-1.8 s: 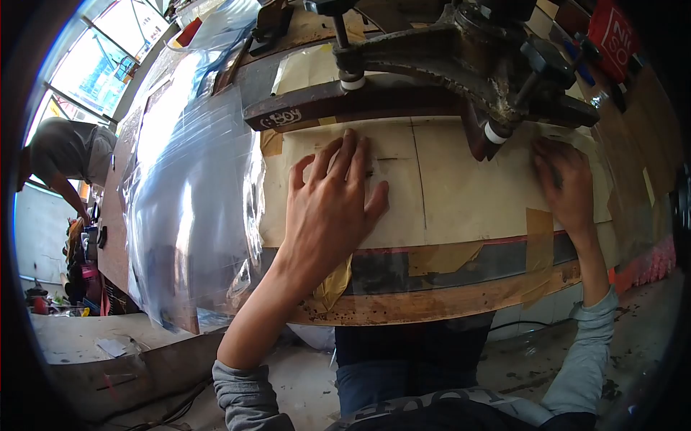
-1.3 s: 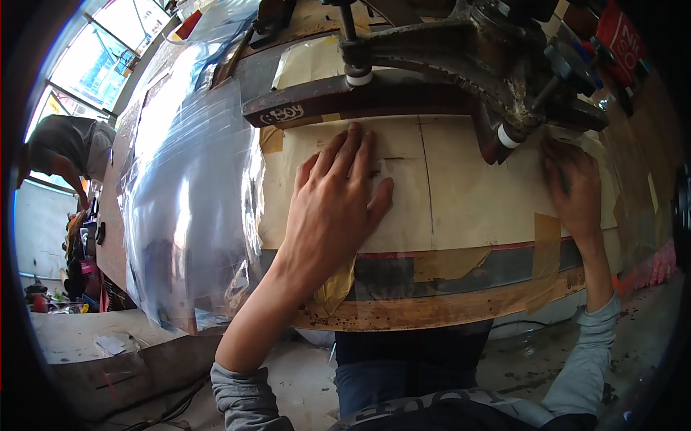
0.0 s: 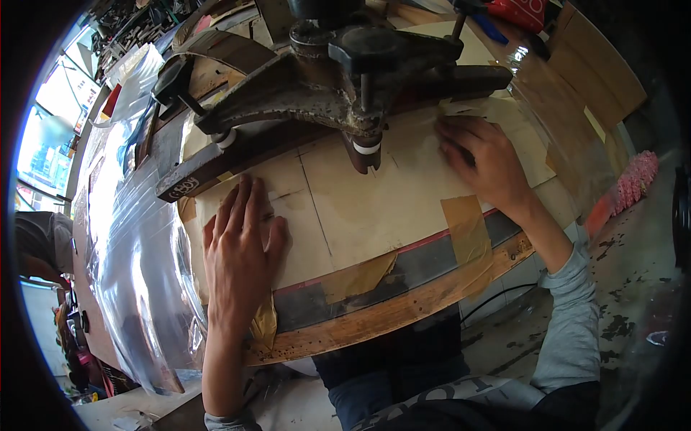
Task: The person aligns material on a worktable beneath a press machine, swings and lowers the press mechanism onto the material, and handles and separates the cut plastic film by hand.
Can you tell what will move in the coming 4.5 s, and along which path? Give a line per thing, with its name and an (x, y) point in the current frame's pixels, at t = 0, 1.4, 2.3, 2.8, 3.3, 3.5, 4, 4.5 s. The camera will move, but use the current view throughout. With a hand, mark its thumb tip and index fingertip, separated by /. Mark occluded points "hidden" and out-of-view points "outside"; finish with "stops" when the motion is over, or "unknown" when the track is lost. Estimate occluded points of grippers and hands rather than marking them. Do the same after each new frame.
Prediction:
clear plastic film sheet: (378, 237) (382, 295) (386, 290) (386, 290) (386, 290) (386, 290) (386, 290) (375, 302)
left hand: (274, 222)/(254, 181) (368, 342)/(342, 327) (349, 330)/(338, 311) (350, 328)/(337, 311) unknown
right hand: (448, 147)/(444, 129) (448, 317)/(453, 274) (461, 309)/(456, 266) (461, 305)/(456, 265) (462, 307)/(455, 266) (462, 306)/(456, 266) (460, 304)/(455, 264) (420, 327)/(434, 289)

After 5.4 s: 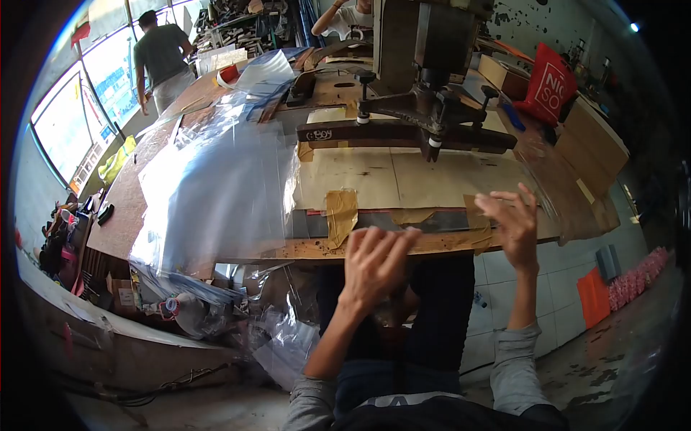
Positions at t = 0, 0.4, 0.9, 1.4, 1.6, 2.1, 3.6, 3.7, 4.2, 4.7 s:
clear plastic film sheet: (437, 232) (435, 294) (424, 218) (417, 173) (425, 167) (388, 177) hidden hidden hidden hidden
left hand: (404, 246)/(412, 229) (396, 357)/(398, 328) (373, 201)/(370, 194) (332, 140)/(316, 118) (326, 127)/(319, 114) (266, 147)/(276, 152) (274, 222)/(257, 219) (281, 221)/(266, 215) (286, 201)/(283, 202) (280, 233)/(284, 237)
right hand: (491, 211)/(480, 201) (507, 324)/(488, 299) (474, 200)/(475, 193) (498, 143)/(491, 142) (517, 139)/(500, 134) (505, 130)/(479, 131) (522, 153)/(519, 146) (521, 156)/(519, 149) (523, 156)/(523, 152) (538, 176)/(538, 172)

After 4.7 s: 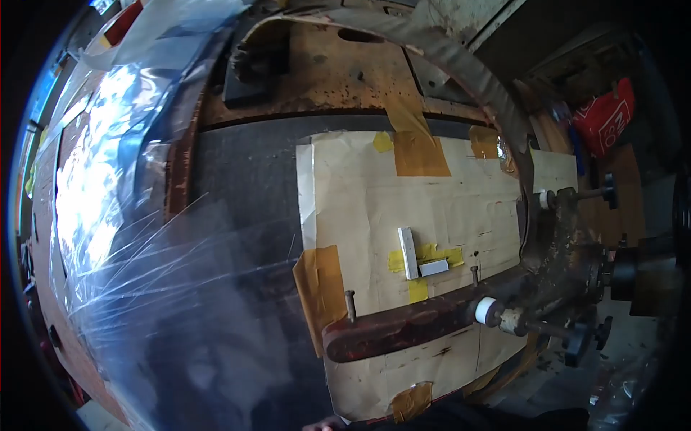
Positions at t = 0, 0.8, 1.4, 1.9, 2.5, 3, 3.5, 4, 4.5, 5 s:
clear plastic film sheet: hidden hidden hidden hidden hidden outside outside outside outside (469, 425)
narrow clear plastic strip: hidden hidden (584, 233) (587, 235) (641, 353) hidden hidden hidden hidden hidden
left hand: outside/(328, 425) outside/(321, 423) outside (577, 339)/(587, 317) (563, 307)/(571, 286) outside/(517, 396) outside/(417, 420) outside outside outside/(417, 423)
right hand: (582, 266)/(583, 259) (581, 261)/(582, 255) (585, 240)/(584, 238) (593, 237)/(592, 237) unknown

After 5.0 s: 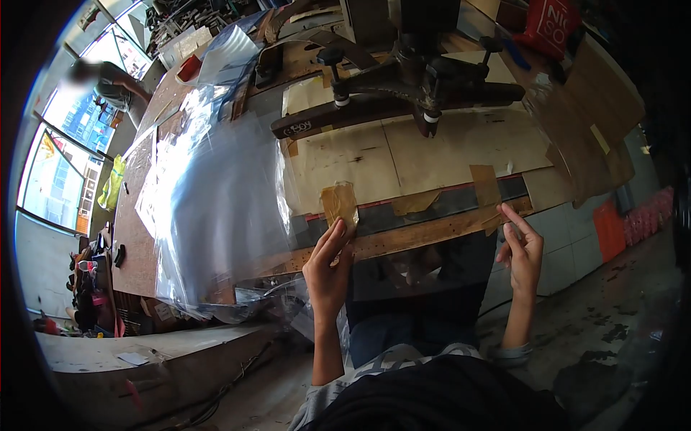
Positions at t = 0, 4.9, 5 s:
clear plastic film sheet: (423, 269) (403, 236) (394, 218)
right hand: (506, 224)/(504, 206) (504, 207)/(503, 197) (503, 207)/(501, 196)

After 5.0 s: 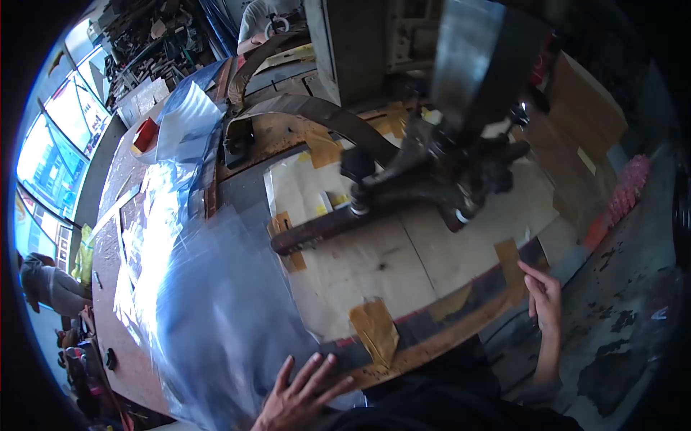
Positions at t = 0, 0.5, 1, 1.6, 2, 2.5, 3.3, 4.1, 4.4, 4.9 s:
clear plastic film sheet: (432, 323) (457, 319) (449, 314) (454, 296) (449, 299) (454, 297) stops
left hand: (326, 401)/(347, 374) (357, 404)/(350, 377) (376, 378)/(384, 362) (414, 358)/(412, 342) (416, 354)/(412, 344) (404, 356)/(410, 347) (400, 349)/(409, 344) stops
right hand: (527, 278)/(522, 266) (538, 273)/(537, 264) (518, 309)/(512, 279) (511, 300)/(513, 276) (515, 301)/(514, 274) (518, 300)/(517, 275) (516, 297)/(517, 275) stops

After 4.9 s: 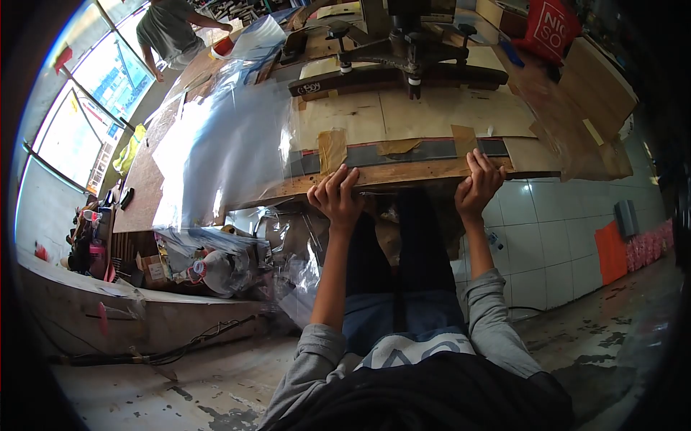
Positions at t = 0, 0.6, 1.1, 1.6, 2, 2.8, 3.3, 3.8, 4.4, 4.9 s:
clear plastic film sheet: (405, 150) (405, 150) (405, 155) (407, 150) (429, 206) (415, 143) (413, 152) (417, 146) (412, 141) (413, 142)
left hand: (354, 185)/(355, 171) (351, 186)/(354, 171) (348, 194)/(353, 178) (344, 169)/(349, 156) (369, 220)/(369, 206) (354, 122)/(357, 103) (359, 135)/(361, 121) (384, 145)/(371, 113) (373, 120)/(366, 97) (376, 123)/(362, 101)
right hand: (469, 175)/(470, 153) (465, 179)/(469, 155) (456, 193)/(462, 167) (484, 155)/(477, 141) (517, 221)/(507, 188) (469, 124)/(456, 96) (477, 127)/(465, 114) (461, 140)/(471, 115) (451, 110)/(459, 96) (453, 121)/(465, 103)

